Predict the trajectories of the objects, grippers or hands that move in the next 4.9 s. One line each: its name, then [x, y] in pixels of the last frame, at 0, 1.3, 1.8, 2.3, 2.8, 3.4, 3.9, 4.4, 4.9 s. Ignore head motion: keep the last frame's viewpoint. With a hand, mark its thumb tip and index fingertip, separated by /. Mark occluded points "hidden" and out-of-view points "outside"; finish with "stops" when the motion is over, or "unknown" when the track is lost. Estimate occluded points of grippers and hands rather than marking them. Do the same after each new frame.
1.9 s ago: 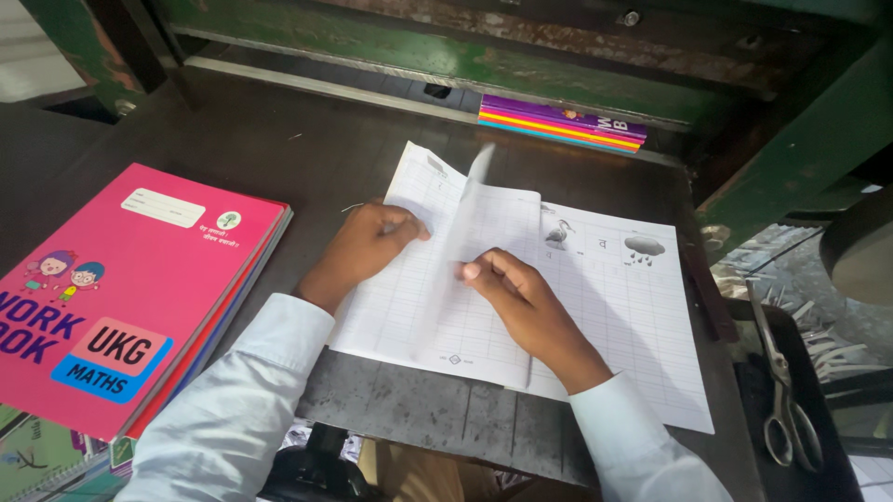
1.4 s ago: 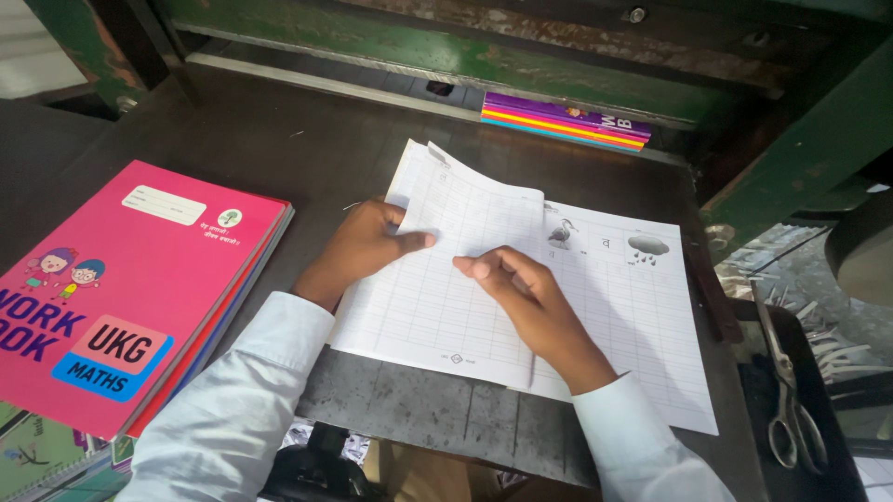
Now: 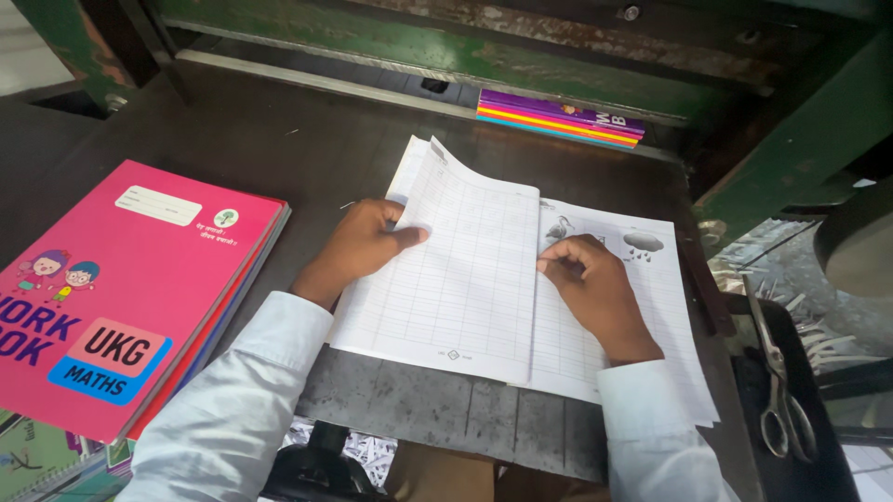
flat dark brown creasing tool: [709, 291] [693, 262] [695, 267] [581, 233] [543, 253] [543, 255] [542, 252] [544, 236] [544, 217]
right hand: [542, 267]/[544, 262] [695, 271]/[695, 252] [702, 280]/[701, 263] [606, 258]/[590, 234] [570, 282]/[544, 260] [571, 287]/[542, 262] [570, 285]/[537, 262] [566, 266]/[538, 247] [564, 249]/[537, 229]

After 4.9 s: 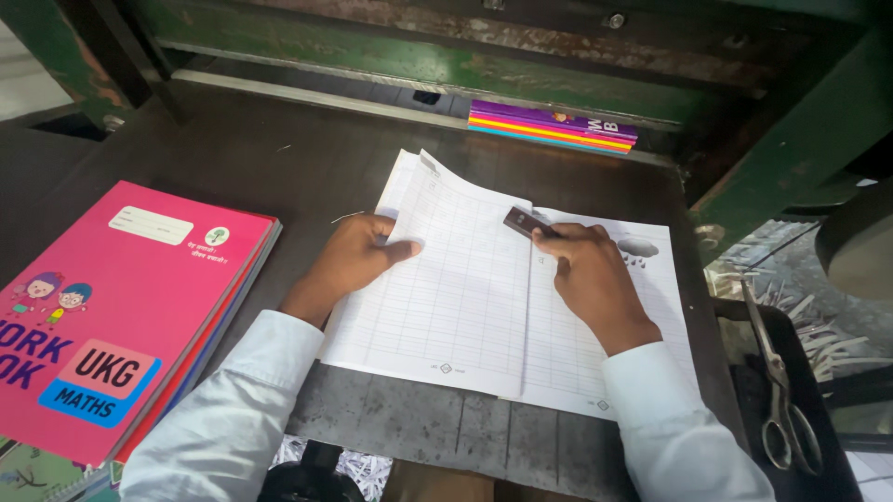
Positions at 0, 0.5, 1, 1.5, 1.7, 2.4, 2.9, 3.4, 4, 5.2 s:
flat dark brown creasing tool: [534, 227] [535, 215] [534, 205] [529, 217] [528, 225] [523, 261] [518, 287] [511, 325] [508, 377] [662, 280]
right hand: [560, 257]/[532, 237] [562, 245]/[536, 221] [561, 236]/[538, 208] [560, 242]/[540, 223] [561, 250]/[540, 231] [557, 281]/[532, 260] [554, 311]/[528, 285] [552, 348]/[522, 329] [560, 402]/[523, 382] [671, 315]/[670, 277]

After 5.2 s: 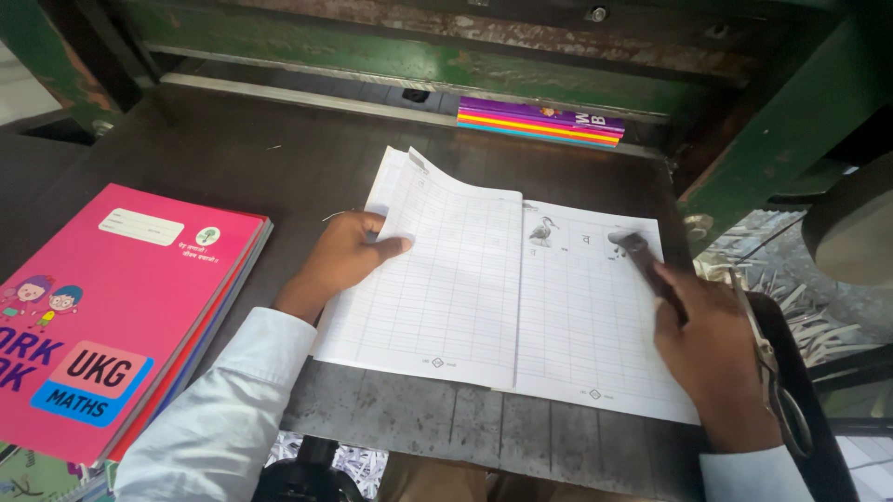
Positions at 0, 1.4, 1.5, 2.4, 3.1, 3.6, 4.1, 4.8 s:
flat dark brown creasing tool: [652, 271] [662, 292] stops
right hand: [662, 304]/[660, 267] [646, 306]/[671, 291] [646, 305]/[671, 290] [663, 306]/[684, 266] [671, 297]/[675, 294] [658, 307]/[689, 260] [670, 294]/[687, 248] [686, 257]/[690, 225]

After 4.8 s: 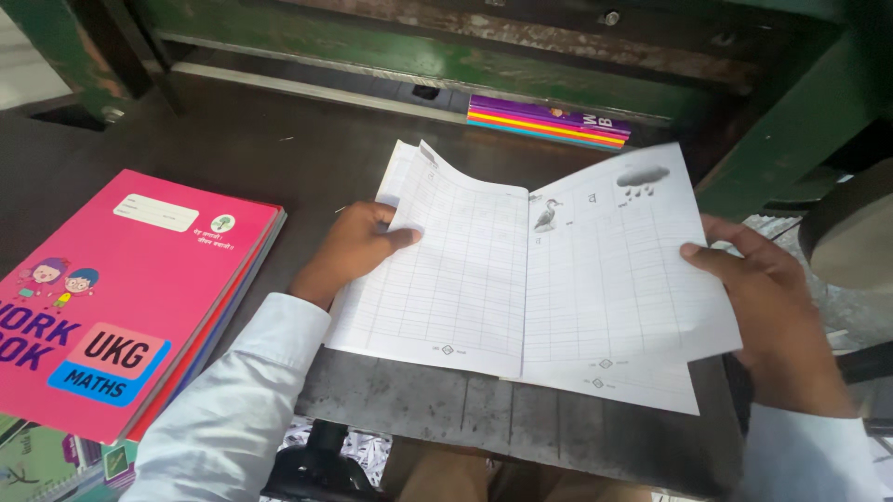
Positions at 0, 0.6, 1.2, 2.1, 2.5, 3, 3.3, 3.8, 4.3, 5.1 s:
left hand: [415, 236]/[411, 231] [418, 235]/[417, 229] [417, 239]/[409, 192] [408, 238]/[421, 234] [407, 237]/[420, 234] [420, 238]/[391, 241] [415, 238]/[386, 241] [409, 237]/[379, 238] [413, 234]/[403, 200] [414, 245]/[415, 192]
right hand: [688, 256]/[692, 226] [662, 219]/[683, 164] [545, 190]/[549, 139] [430, 235]/[447, 177] [419, 241]/[443, 189] [420, 230]/[446, 192] [464, 227]/[465, 203] [525, 243]/[529, 216] [506, 261]/[516, 227] [503, 263]/[513, 232]

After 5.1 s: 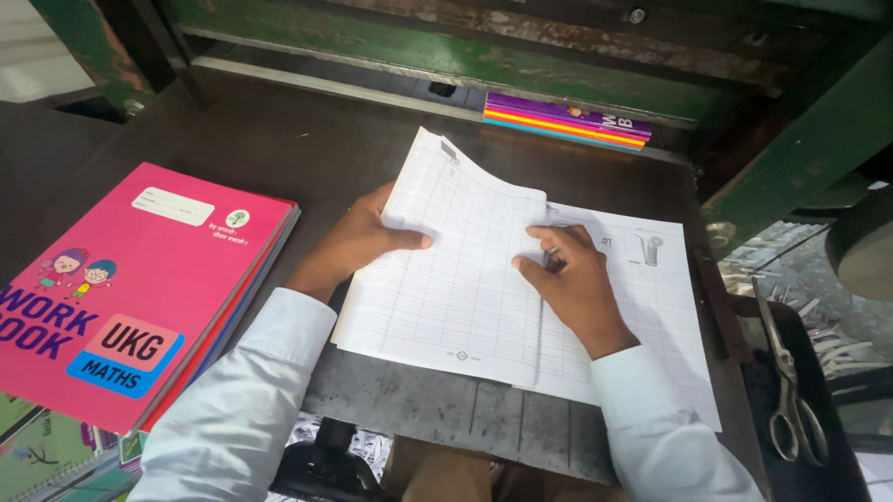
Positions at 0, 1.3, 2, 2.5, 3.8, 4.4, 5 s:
flat dark brown creasing tool: [716, 303] [701, 261] [710, 267] [579, 239] [545, 255] [542, 235] [540, 214]
left hand: [427, 244]/[429, 190] [420, 242]/[426, 223] [419, 241]/[424, 222] [419, 241]/[428, 216] stops
right hand: [517, 265]/[527, 233] [690, 274]/[720, 256] [702, 282]/[719, 263] [604, 267]/[587, 238] [578, 281]/[547, 260] [574, 262]/[544, 243] [568, 234]/[543, 222]

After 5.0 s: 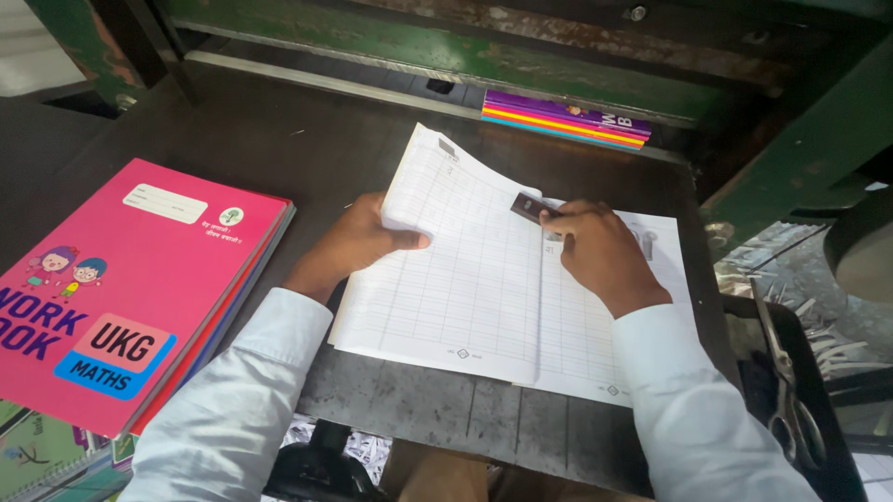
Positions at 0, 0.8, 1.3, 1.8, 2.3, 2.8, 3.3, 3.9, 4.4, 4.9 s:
flat dark brown creasing tool: [539, 213] [540, 197] [535, 217] [529, 240] [521, 265] [515, 289] [509, 323] [506, 364] [506, 373] [618, 288]
right hand: [566, 233]/[541, 221] [569, 219]/[546, 202] [567, 237]/[544, 219] [562, 262]/[537, 241] [557, 292]/[528, 268] [558, 319]/[525, 293] [560, 349]/[517, 322] [559, 384]/[517, 364] [568, 394]/[520, 376] [632, 310]/[616, 267]

